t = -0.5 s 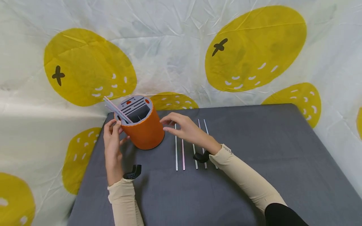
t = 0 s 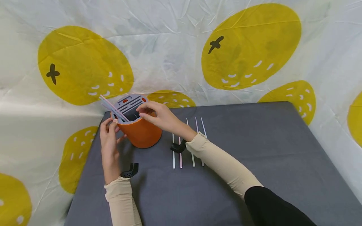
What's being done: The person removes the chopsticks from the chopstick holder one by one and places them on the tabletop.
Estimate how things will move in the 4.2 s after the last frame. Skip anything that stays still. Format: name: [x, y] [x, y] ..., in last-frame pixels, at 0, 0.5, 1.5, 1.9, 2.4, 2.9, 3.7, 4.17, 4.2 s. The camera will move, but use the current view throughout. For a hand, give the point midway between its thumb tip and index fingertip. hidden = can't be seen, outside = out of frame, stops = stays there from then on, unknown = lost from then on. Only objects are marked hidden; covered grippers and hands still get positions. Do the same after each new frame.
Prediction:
pink chopstick: [115, 108] [115, 108] [129, 97] [146, 81] [184, 96] [210, 125] [219, 140] stops
right hand: [141, 114] [121, 108] [129, 99] [147, 81] [188, 86] [212, 114] [219, 129] stops

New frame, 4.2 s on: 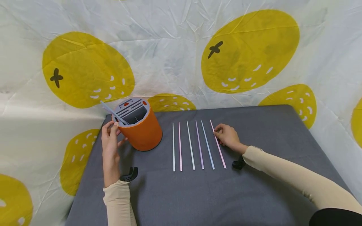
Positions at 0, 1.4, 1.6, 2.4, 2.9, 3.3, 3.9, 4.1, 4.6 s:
blue chopstick: [114, 113] [114, 113] [114, 113] [115, 114] [119, 111] [122, 114] [172, 98] [192, 101] [219, 124]
right hand: [219, 133] [149, 114] [138, 115] [122, 120] [122, 115] [125, 116] [174, 95] [195, 96] [221, 114]

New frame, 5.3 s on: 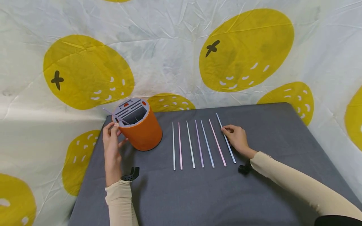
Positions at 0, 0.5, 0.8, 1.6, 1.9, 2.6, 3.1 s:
right hand: [226, 129] [225, 132] [225, 133] [214, 125] [193, 123] [151, 116] [123, 118]

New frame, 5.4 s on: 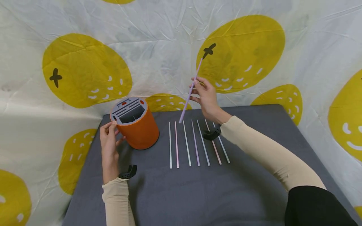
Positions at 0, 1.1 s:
purple chopstick: [191, 90] [232, 141]
right hand: [196, 80] [231, 130]

